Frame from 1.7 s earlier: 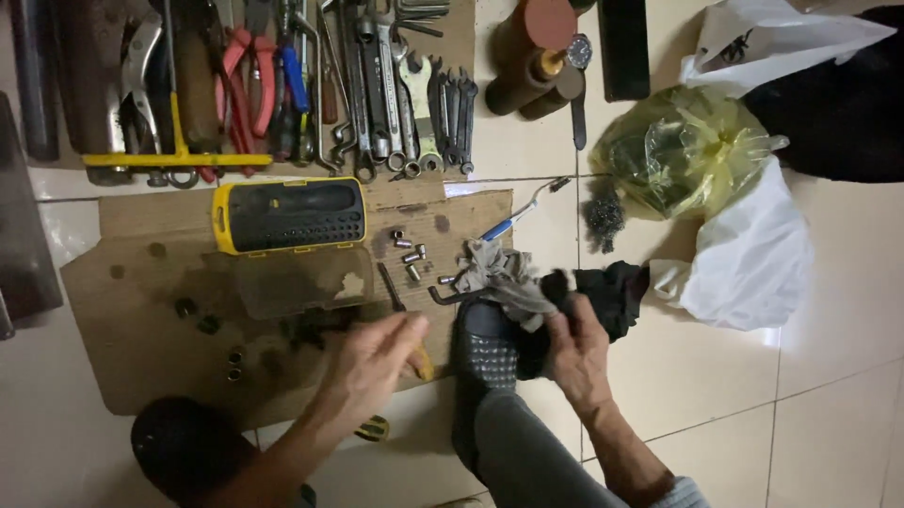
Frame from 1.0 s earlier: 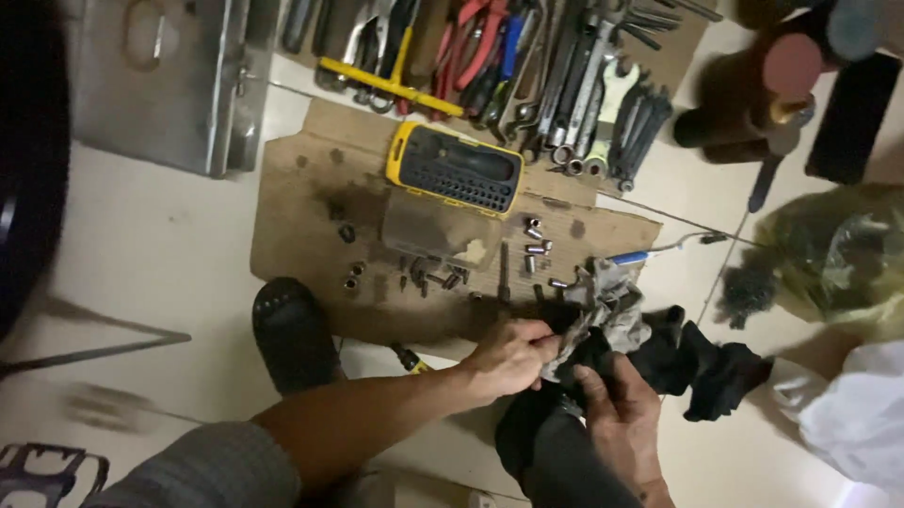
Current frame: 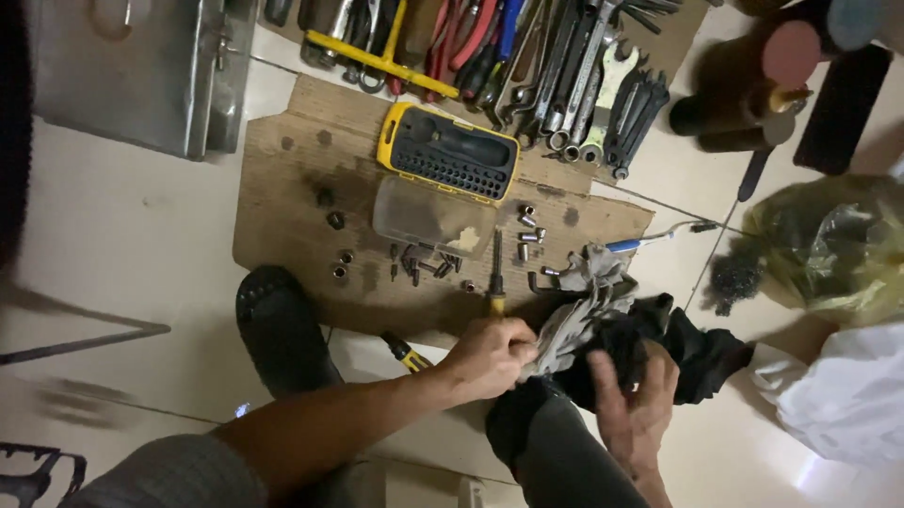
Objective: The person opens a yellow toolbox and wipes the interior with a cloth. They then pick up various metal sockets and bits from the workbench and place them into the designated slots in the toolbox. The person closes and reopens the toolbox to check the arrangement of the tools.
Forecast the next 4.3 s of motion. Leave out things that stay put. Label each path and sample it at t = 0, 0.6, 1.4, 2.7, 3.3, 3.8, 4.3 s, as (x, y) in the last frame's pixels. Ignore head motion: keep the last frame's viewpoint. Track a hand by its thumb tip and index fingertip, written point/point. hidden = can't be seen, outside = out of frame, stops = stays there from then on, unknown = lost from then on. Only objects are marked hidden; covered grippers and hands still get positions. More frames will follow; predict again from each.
grey rag: (583, 308) (579, 313) (589, 309) (562, 310) (625, 270) (623, 301) (623, 301)
black cloth: (660, 356) (660, 361) (678, 363) stops
left hand: (534, 347)/(539, 347) (534, 345)/(534, 347) (552, 311)/(545, 342) (549, 315)/(577, 330) (519, 279)/(522, 305) (401, 197)/(374, 183) (401, 174)/(390, 187)
right hand: (595, 361)/(641, 341) (659, 380)/(669, 370) (607, 340)/(604, 327) (593, 308)/(583, 285) (620, 281)/(640, 284) (498, 305)/(517, 301) (465, 296)/(474, 280)

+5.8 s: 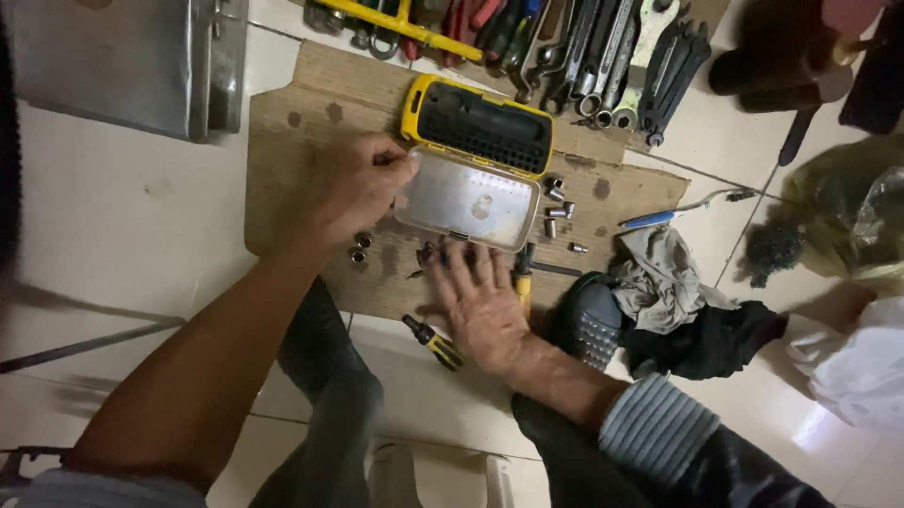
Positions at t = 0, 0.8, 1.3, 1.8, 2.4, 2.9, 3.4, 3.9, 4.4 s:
chrome socket: (363, 240) (363, 240) (363, 240) (363, 245) (389, 234) (455, 232) (494, 220) (526, 211) (511, 225)
left hand: (410, 159)/(406, 161) (407, 168)/(405, 171) (327, 215)/(320, 211) (384, 250)/(363, 227) (403, 240)/(394, 222) (460, 246)/(458, 217) (434, 176)/(406, 162) (431, 158)/(420, 179) (377, 192)/(368, 185)
right hand: (428, 320)/(430, 261) (507, 305)/(499, 282) (497, 284)/(498, 280) (573, 240)/(584, 240) (498, 260)/(471, 216) (463, 234)/(456, 223) (493, 232)/(498, 213) (539, 215)/(518, 185) (517, 235)/(504, 210)

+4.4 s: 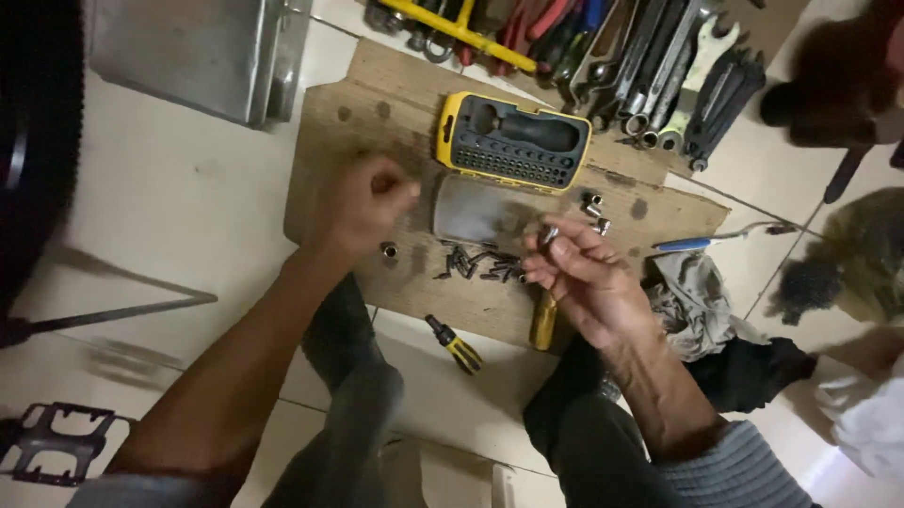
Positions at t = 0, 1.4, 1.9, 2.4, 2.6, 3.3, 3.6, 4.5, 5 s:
yellow bit case with clear lid: (506, 169) (506, 169) (506, 169) (506, 169) (501, 167) (483, 195) (483, 193) (490, 196) (477, 186)
chrome socket: (548, 236) (520, 244) (522, 245) (516, 198) (502, 177) (471, 190) (445, 179) stops
chrome socket: (390, 251) (501, 241) (503, 241) (443, 190) hidden hidden hidden hidden hidden
left hand: (421, 190)/(411, 183) (504, 228)/(510, 230) (507, 229)/(508, 239) (436, 180)/(446, 187) (439, 124)/(447, 140) (430, 164)/(421, 179) (418, 147)/(417, 192) (438, 173)/(426, 188) (396, 145)/(415, 183)
right hand: (555, 247)/(545, 220) (532, 252)/(511, 239) (531, 244)/(516, 248) (508, 215)/(514, 189) (483, 184)/(485, 173) (467, 202)/(471, 183) (441, 186)/(448, 171) (441, 182)/(448, 174) (444, 201)/(461, 176)

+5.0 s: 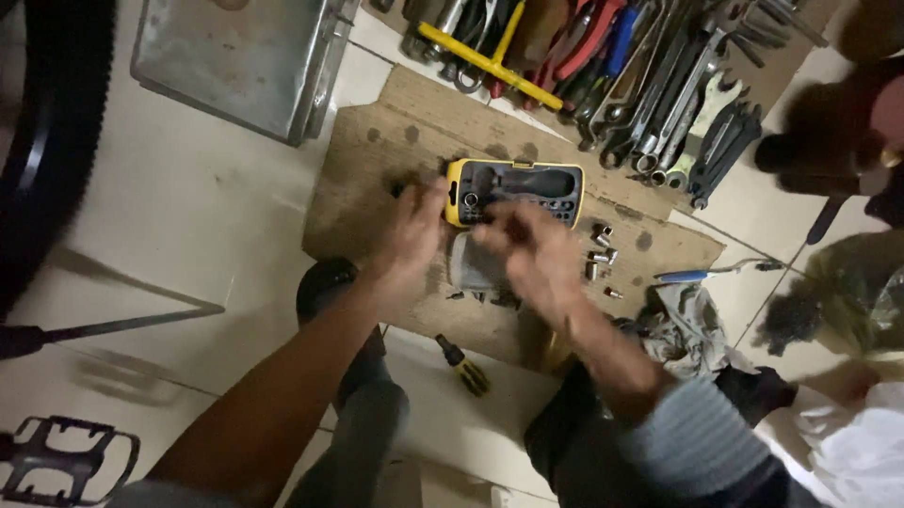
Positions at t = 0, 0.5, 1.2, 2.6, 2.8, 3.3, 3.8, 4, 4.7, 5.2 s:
chrome socket: hidden (472, 254) (494, 271) (484, 192) stops
left hand: (440, 178)/(450, 213) (493, 174)/(488, 224) (485, 236)/(449, 236) (481, 191)/(446, 199) (493, 194)/(450, 192) (492, 191)/(453, 159) (482, 201)/(477, 189) (493, 199)/(484, 187) (497, 199)/(464, 156) (487, 212)/(454, 162)
right hand: (481, 233)/(492, 208) (469, 271)/(475, 245) (491, 277)/(496, 266) (482, 200)/(482, 191) (487, 201)/(490, 189) (532, 244)/(567, 210) (536, 242)/(581, 196) (533, 240)/(575, 195) (544, 243)/(578, 203) (530, 248)/(570, 198)

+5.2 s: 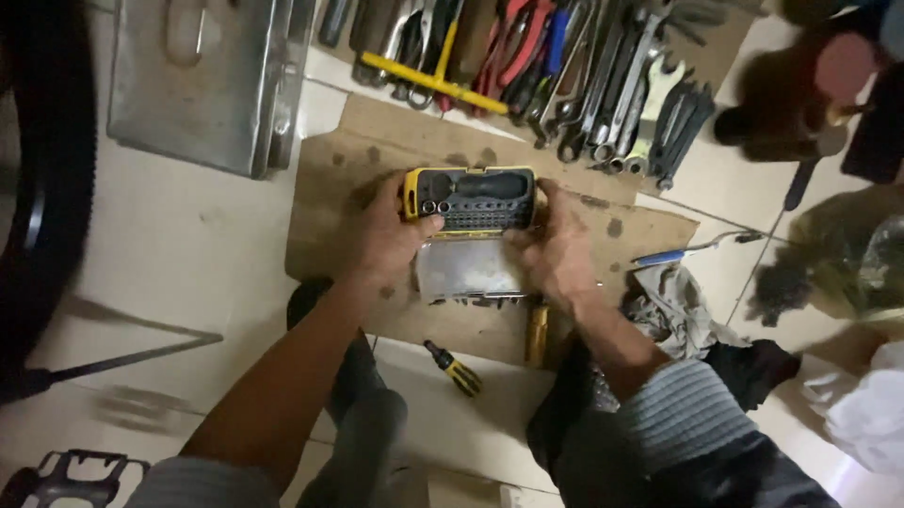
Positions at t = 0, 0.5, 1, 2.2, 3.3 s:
yellow bit case with clear lid: (470, 229) (450, 234) (390, 197) (472, 245) (475, 242)
left hand: (440, 219)/(408, 177) (420, 210)/(403, 169) (349, 181)/(336, 134) (442, 222)/(418, 185) (467, 257)/(466, 245)
right hand: (487, 248)/(518, 197) (500, 255)/(520, 213) (502, 327)/(512, 276) (578, 280)/(593, 274) (572, 277)/(586, 249)

